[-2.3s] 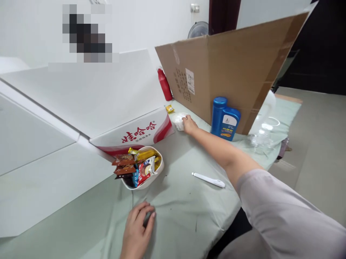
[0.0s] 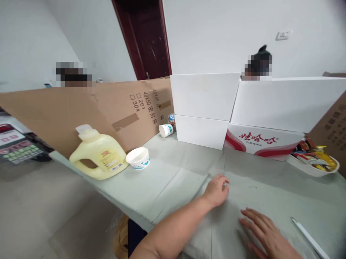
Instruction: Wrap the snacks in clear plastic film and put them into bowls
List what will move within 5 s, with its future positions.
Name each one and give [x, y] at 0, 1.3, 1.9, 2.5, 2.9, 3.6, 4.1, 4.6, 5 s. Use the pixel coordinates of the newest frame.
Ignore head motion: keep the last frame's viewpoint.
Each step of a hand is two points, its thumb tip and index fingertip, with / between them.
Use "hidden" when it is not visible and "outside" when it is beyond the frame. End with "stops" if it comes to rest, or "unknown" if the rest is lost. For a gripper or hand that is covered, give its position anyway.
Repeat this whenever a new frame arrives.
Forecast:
white paper bowl with blue print: [166, 130] [166, 130] [152, 145] [169, 167] [194, 191] [245, 213] [243, 192] [270, 176] [274, 179]
clear plastic bowl: hidden [172, 123] [166, 134] [187, 151] [200, 162] [200, 162] [200, 162] [202, 164] [202, 164]
red and pink snack packet: hidden hidden [169, 128] [192, 146] [208, 157] [208, 157] [208, 157] [207, 156] [204, 158]
film-wrapped blue snack packet: [171, 118] [171, 117] [159, 127] [182, 143] [194, 152] [194, 152] [194, 152] [189, 158] [185, 162]
left hand: [226, 185]/[229, 182] [177, 126]/[175, 125] [171, 139]/[167, 137] [187, 160]/[188, 157] [208, 188]/[214, 185] [244, 226]/[243, 209] [229, 216]/[228, 199] [210, 159]/[203, 149] [204, 161]/[199, 150]

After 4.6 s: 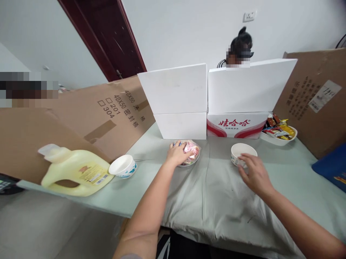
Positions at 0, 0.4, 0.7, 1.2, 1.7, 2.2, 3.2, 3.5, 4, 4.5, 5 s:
clear plastic bowl: [187, 157] [187, 157] [179, 160] [187, 153] [211, 146] [218, 146] stops
red and pink snack packet: [191, 149] [188, 152] [178, 158] [170, 172] [177, 169] [177, 169] [177, 169] [177, 169] [180, 170] [221, 190] [222, 192]
film-wrapped blue snack packet: [173, 155] [170, 159] [167, 164] [166, 169] [165, 174] [164, 179] stops
film-wrapped green cracker packet: hidden hidden [176, 147] [164, 160] [167, 160] stops
white utility knife: [281, 200] [281, 200] [281, 200] [281, 200] [281, 200] [281, 200] [281, 200] [280, 200] [276, 198] [283, 207] [290, 205]
left hand: [193, 151]/[186, 143] [188, 154]/[182, 145] [176, 161]/[172, 156] [170, 173]/[164, 172] [176, 171]/[166, 163] [116, 208]/[107, 208] [152, 214]/[145, 210] [118, 201]/[112, 200] [191, 168]/[187, 164] [220, 201]/[216, 189] [216, 195]/[213, 178]
right hand: [238, 165]/[236, 158] [196, 155]/[198, 160] [186, 163]/[192, 163] [193, 164]/[193, 162] [221, 149]/[224, 150] [230, 172]/[230, 169] [275, 220]/[270, 212] [281, 216]/[279, 202] [279, 216]/[275, 204] [285, 214]/[278, 204] [251, 198]/[235, 191]

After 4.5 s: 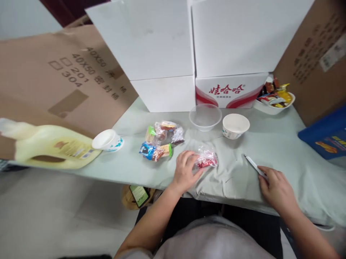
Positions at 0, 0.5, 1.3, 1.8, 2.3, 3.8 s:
red and pink snack packet: [206, 159] [207, 160] [210, 160] [213, 162] [213, 163] [204, 117]
clear plastic film sheet: [207, 152] [210, 155] [214, 155] [216, 156] [215, 157] [214, 176]
white utility knife: [259, 170] [265, 169] [274, 165] stops
left hand: [202, 168]/[199, 158] [200, 163]/[198, 148] [186, 146]/[186, 146] [204, 166]/[206, 157] [212, 167]/[211, 153] [189, 182]/[190, 185]
right hand: [260, 176]/[256, 168] [231, 165]/[218, 159] [244, 157]/[238, 156] [239, 164]/[235, 154] [227, 168]/[223, 162] [246, 199]/[242, 183]

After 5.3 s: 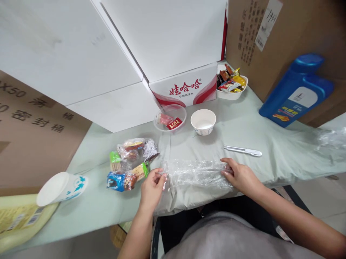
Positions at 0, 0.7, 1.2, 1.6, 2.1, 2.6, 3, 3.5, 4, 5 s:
clear plastic film sheet: [195, 176] [195, 171] [193, 176] [194, 170] [194, 177] [199, 177] [197, 179] [195, 173] [197, 172] [203, 168]
left hand: [166, 173]/[163, 171] [167, 174]/[162, 170] [163, 181]/[157, 171] [167, 182]/[161, 171] [162, 182]/[158, 172] [178, 184]/[172, 168] [168, 198]/[172, 192] [164, 172]/[164, 170] [195, 186]/[189, 166] [205, 196]/[208, 189]
right hand: [224, 170]/[221, 161] [227, 169]/[228, 151] [225, 182]/[221, 164] [227, 169]/[223, 156] [227, 182]/[220, 169] [225, 192]/[221, 177] [230, 191]/[223, 190] [227, 167]/[224, 166] [211, 201]/[203, 171] [207, 163]/[204, 162]

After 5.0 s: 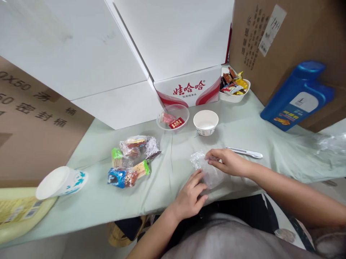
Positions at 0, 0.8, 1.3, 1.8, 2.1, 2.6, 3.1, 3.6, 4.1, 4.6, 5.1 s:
clear plastic film sheet: [204, 168] [205, 171] [191, 154] [198, 156] [197, 155] [200, 153] [199, 150] [200, 151] [207, 126] stops
yellow and brown snack packet: [136, 141] [136, 141] [136, 141] [136, 141] [136, 141] [136, 141] [136, 141] [136, 141] [136, 141] [136, 141] [136, 130]
left hand: [205, 196]/[208, 189] [200, 173]/[201, 173] [189, 157]/[190, 153] [188, 161]/[198, 161] [186, 159]/[195, 158] [194, 162]/[198, 162] [197, 162]/[199, 154] [193, 151]/[198, 152] [207, 126]/[206, 128] [189, 120]/[190, 118] [137, 135]/[139, 128]
right hand: [209, 162]/[206, 161] [198, 156]/[197, 149] [198, 170]/[196, 165] [201, 151]/[199, 151] [199, 150]/[201, 151] [203, 147]/[200, 145] [202, 151]/[197, 145] [206, 149]/[206, 148] [205, 149]/[206, 147] [206, 148]/[206, 147] [208, 151]/[207, 148]

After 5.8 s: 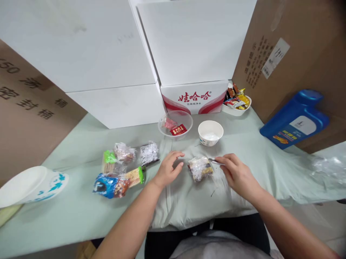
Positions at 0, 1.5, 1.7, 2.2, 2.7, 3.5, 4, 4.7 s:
yellow and brown snack packet: [200, 168] [194, 164] [200, 159] [193, 161] [196, 164] [193, 166] [199, 168] [199, 169]
clear plastic film sheet: [201, 165] [201, 161] [199, 157] [193, 157] [199, 163] [191, 160] [191, 175] [193, 178]
left hand: [181, 162]/[185, 156] [185, 164]/[189, 159] [176, 157]/[177, 156] [180, 161]/[180, 152] [186, 168]/[185, 156] [190, 171]/[188, 158] [187, 208]/[189, 200] [184, 174]/[185, 173]
right hand: [223, 167]/[214, 160] [215, 154]/[215, 153] [224, 150]/[223, 147] [205, 163]/[203, 152] [213, 154]/[210, 153] [196, 168]/[194, 152] [217, 184]/[215, 188] [203, 179]/[198, 168]

